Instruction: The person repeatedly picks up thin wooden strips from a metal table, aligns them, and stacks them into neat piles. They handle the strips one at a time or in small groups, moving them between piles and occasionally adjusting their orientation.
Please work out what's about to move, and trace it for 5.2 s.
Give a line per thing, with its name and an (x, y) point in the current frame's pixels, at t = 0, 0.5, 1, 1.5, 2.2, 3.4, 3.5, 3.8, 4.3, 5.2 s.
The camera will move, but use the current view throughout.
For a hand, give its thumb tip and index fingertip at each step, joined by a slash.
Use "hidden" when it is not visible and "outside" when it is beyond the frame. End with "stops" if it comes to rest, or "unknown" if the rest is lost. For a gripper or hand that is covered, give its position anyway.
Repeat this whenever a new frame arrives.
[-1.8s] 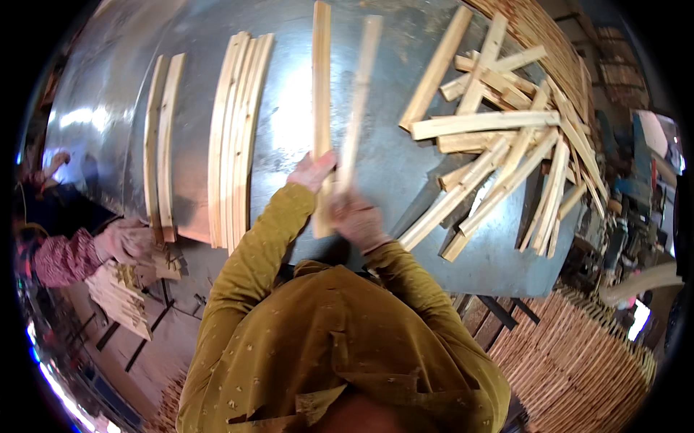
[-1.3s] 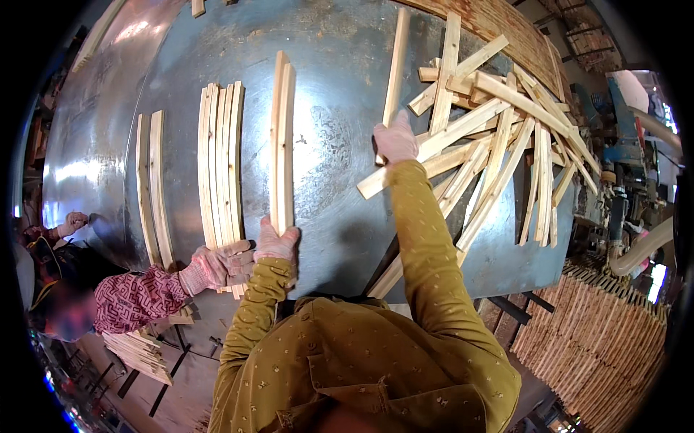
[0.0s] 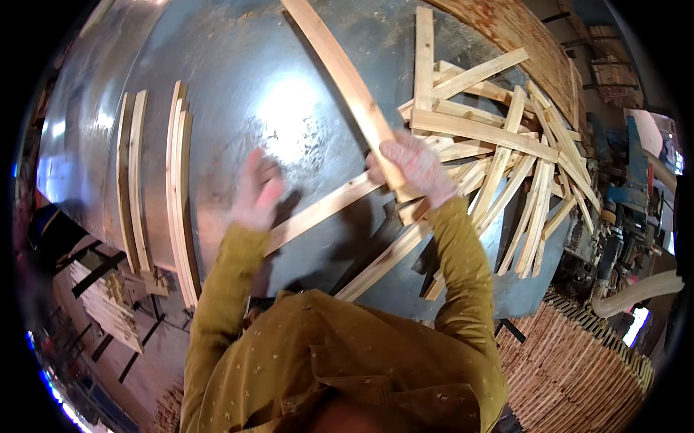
pale wooden strip: (349, 87) (246, 165) (183, 203) (183, 203) (183, 203) hidden hidden hidden hidden hidden
pale wooden strip: (485, 132) (427, 149) (286, 165) (256, 175) (250, 194) (179, 202) (179, 202) hidden hidden hidden
pale wooden strip: (342, 197) (342, 197) (342, 197) (342, 197) (348, 209) (195, 192) (195, 192) hidden hidden hidden
pale wooden strip: (401, 247) (401, 247) (401, 247) (401, 247) (401, 247) (407, 198) (399, 182) (311, 155) (199, 150) (137, 171)
pair of long wooden strips: hidden hidden hidden hidden hidden hidden hidden (480, 207) (344, 134) (327, 147)
left hand: (273, 182)/(263, 155) (253, 196)/(251, 197) (256, 228)/(237, 190) (259, 236)/(259, 227) (258, 245)/(263, 228) (330, 259)/(331, 228) (342, 262)/(344, 237) (302, 221)/(293, 208) (210, 233)/(190, 220) (148, 227)/(128, 221)
right hand: (385, 144)/(373, 148) (448, 141)/(445, 128) (280, 100)/(275, 109) (469, 182)/(489, 184) (319, 237)/(307, 205) (414, 219)/(444, 202) (420, 213)/(451, 195) (456, 237)/(488, 225) (313, 189)/(320, 178) (281, 193)/(301, 170)

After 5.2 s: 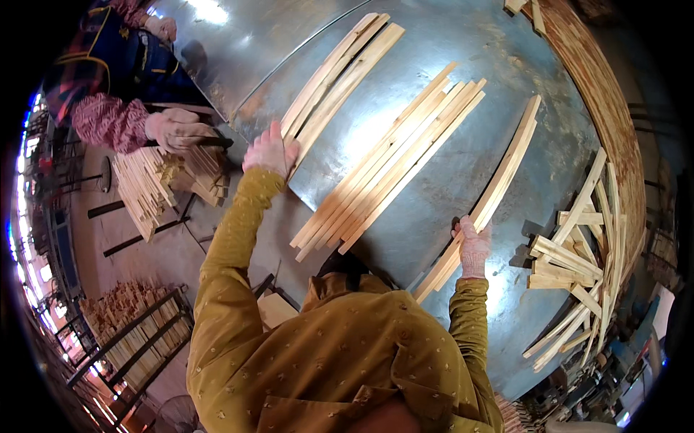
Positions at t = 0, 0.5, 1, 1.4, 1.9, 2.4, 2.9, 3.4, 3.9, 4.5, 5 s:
pale wooden strip: (342, 89) (320, 66) hidden hidden hidden hidden hidden hidden hidden hidden hidden
pair of long wooden strips: (490, 197) (484, 197) (472, 196) (464, 176) (411, 152) (409, 144) (409, 144) (409, 144) (409, 144) (409, 144) hidden
pair of wooden strips: hidden hidden (578, 283) (578, 283) (549, 286) (505, 211) (467, 170) (434, 148) (475, 163) (475, 163) hidden
pale wooden strip: hidden hidden hidden hidden hidden (583, 153) (583, 153) (559, 139) (542, 194) (533, 165) (502, 156)
pale wooden strip: hidden hidden hidden hidden hidden hidden hidden hidden (618, 249) (586, 227) (600, 233)
left hand: (300, 147)/(275, 123) (275, 123)/(268, 105) (472, 249)/(463, 231) (455, 245)/(450, 229) (378, 223)/(356, 195) (470, 250)/(464, 235) (414, 246)/(411, 216) (383, 230)/(363, 198) (493, 244)/(487, 211) (529, 188)/(517, 197) (545, 183)/(540, 172)
right hand: (465, 217)/(481, 208) (461, 217)/(472, 210) (501, 217)/(482, 214) (508, 211)/(522, 210) (539, 275)/(555, 279) (488, 232)/(480, 219) (495, 205)/(504, 189) (568, 156)/(577, 142) (562, 188)/(571, 168) (583, 231)/(588, 223) (598, 215)/(592, 203)

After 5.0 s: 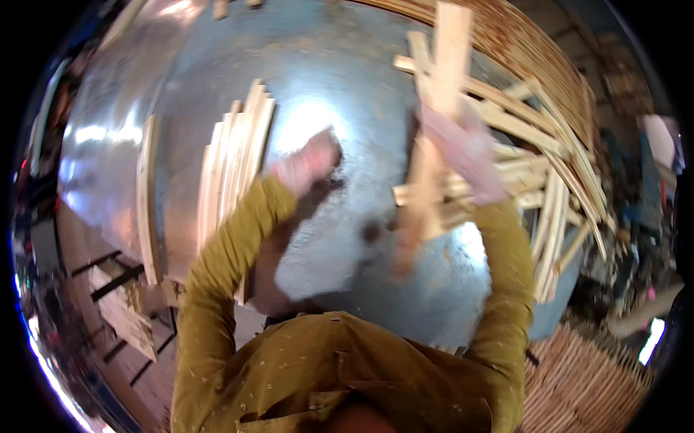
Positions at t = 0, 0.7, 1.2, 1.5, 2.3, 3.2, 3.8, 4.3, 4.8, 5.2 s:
pale wooden strip: (434, 135) (292, 214) (253, 209) (253, 204) hidden hidden hidden hidden hidden hidden
pale wooden strip: (421, 65) (371, 178) (260, 205) (262, 205) (260, 231) hidden hidden hidden hidden hidden
pale wooden strip: hidden (408, 167) (408, 167) (454, 147) (359, 283) (138, 202) (148, 190) (159, 241) hidden hidden
pale wooden strip: hidden (379, 252) (379, 252) (379, 252) (379, 252) (325, 158) (258, 211) stops
pale wooden strip: hidden hidden hidden hidden hidden hidden (479, 186) (422, 212) (238, 205) (155, 211)
pair of knotty wooden strips: hidden hidden hidden hidden hidden hidden (478, 229) (478, 229) (464, 229) (347, 205)
left hand: (329, 141)/(335, 129) (291, 220)/(294, 225) (275, 264)/(257, 241) (284, 263)/(263, 237) (302, 291)/(298, 259) (166, 234)/(156, 229) (159, 222)/(132, 211) (373, 248)/(366, 223) (240, 239)/(239, 227) (165, 251)/(142, 243)
right hand: (427, 113)/(425, 105) (370, 192)/(368, 187) (271, 253)/(268, 230) (363, 226)/(367, 193) (398, 225)/(378, 215) (362, 203)/(374, 183) (401, 170)/(428, 170) (388, 220)/(412, 206) (430, 232)/(462, 233) (317, 260)/(337, 226)

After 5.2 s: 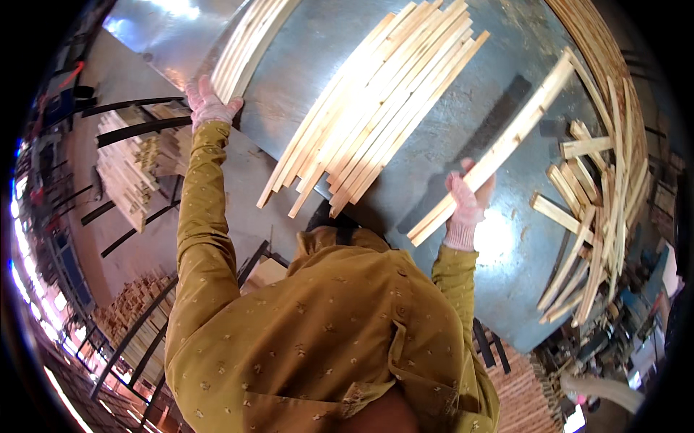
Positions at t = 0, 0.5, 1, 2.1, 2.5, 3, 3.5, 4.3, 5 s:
pair of knotty wooden strips: (499, 148) (475, 131) (437, 119) (425, 109) stops
pale wooden strip: hidden hidden hidden (432, 96) (309, 47) (259, 44) (259, 44) hidden hidden
pale wooden strip: hidden hidden hidden hidden hidden (400, 99) (393, 106) (324, 11) (278, 39)
left hand: (238, 99)/(210, 80) (440, 192)/(435, 182) (380, 206)/(377, 180) (358, 102)/(352, 49) (304, 69)/(286, 55) (263, 104)/(224, 87) (294, 198)/(323, 202) (312, 30)/(293, 25) (487, 176)/(494, 148)
right hand: (457, 180)/(478, 160) (470, 155)/(457, 145) (412, 146)/(438, 140) (422, 117)/(422, 86) (514, 50)/(532, 31) (461, 23)/(471, 10) (460, 17)/(473, 3) (439, 178)/(446, 165) (597, 163)/(611, 161)

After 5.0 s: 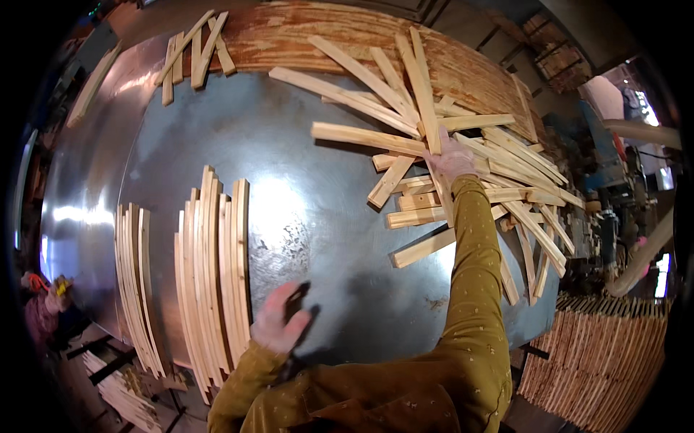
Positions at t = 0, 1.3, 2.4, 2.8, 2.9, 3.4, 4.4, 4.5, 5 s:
pair of wooden strips: (428, 108) (280, 254) (236, 297) (236, 297) (236, 297) (236, 297) (236, 297) (236, 297) hidden
pale wooden strip: hidden (384, 157) (254, 269) (155, 269) (160, 282) (168, 287) (127, 285) stops
knotty wooden strip: hidden hidden (321, 168) (249, 162) (257, 165) (317, 133) (297, 264) (295, 265) (267, 255)
left hand: (299, 310)/(289, 284) (278, 276)/(273, 275) (284, 306)/(266, 280) (164, 313)/(154, 304) (165, 319)/(153, 312) (179, 309)/(170, 305) (188, 324)/(166, 315) (189, 316)/(170, 313) (269, 337)/(250, 310)
right hand: (427, 154)/(441, 132) (393, 208)/(409, 177) (295, 326)/(283, 315) (292, 167)/(293, 141) (301, 178)/(306, 154) (340, 190)/(353, 175) (294, 294)/(300, 282) (291, 295)/(299, 279) (274, 301)/(272, 274)

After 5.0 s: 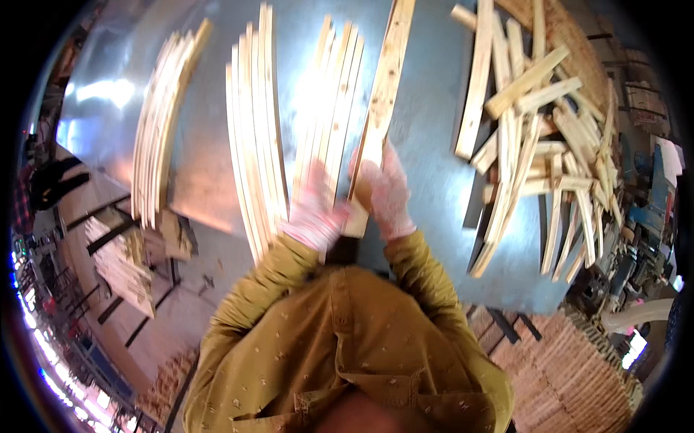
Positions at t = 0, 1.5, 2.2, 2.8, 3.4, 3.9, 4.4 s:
knotty wooden strip: (382, 108) (432, 128) (327, 116) (576, 320) (480, 310) hidden hidden
pale wooden strip: hidden (485, 151) (343, 134) (349, 149) (342, 148) (336, 147) (395, 142)
left hand: (347, 198)/(328, 164) (408, 141)/(430, 152) (317, 182)/(347, 161) (370, 212)/(370, 196) (317, 158)/(305, 144) (309, 178)/(325, 179) (367, 193)/(367, 190)
right hand: (371, 159)/(378, 131) (470, 192)/(476, 178) (335, 210)/(344, 180) (533, 341)/(554, 351) (484, 315)/(481, 316) (469, 332)/(472, 328) (372, 162)/(369, 154)

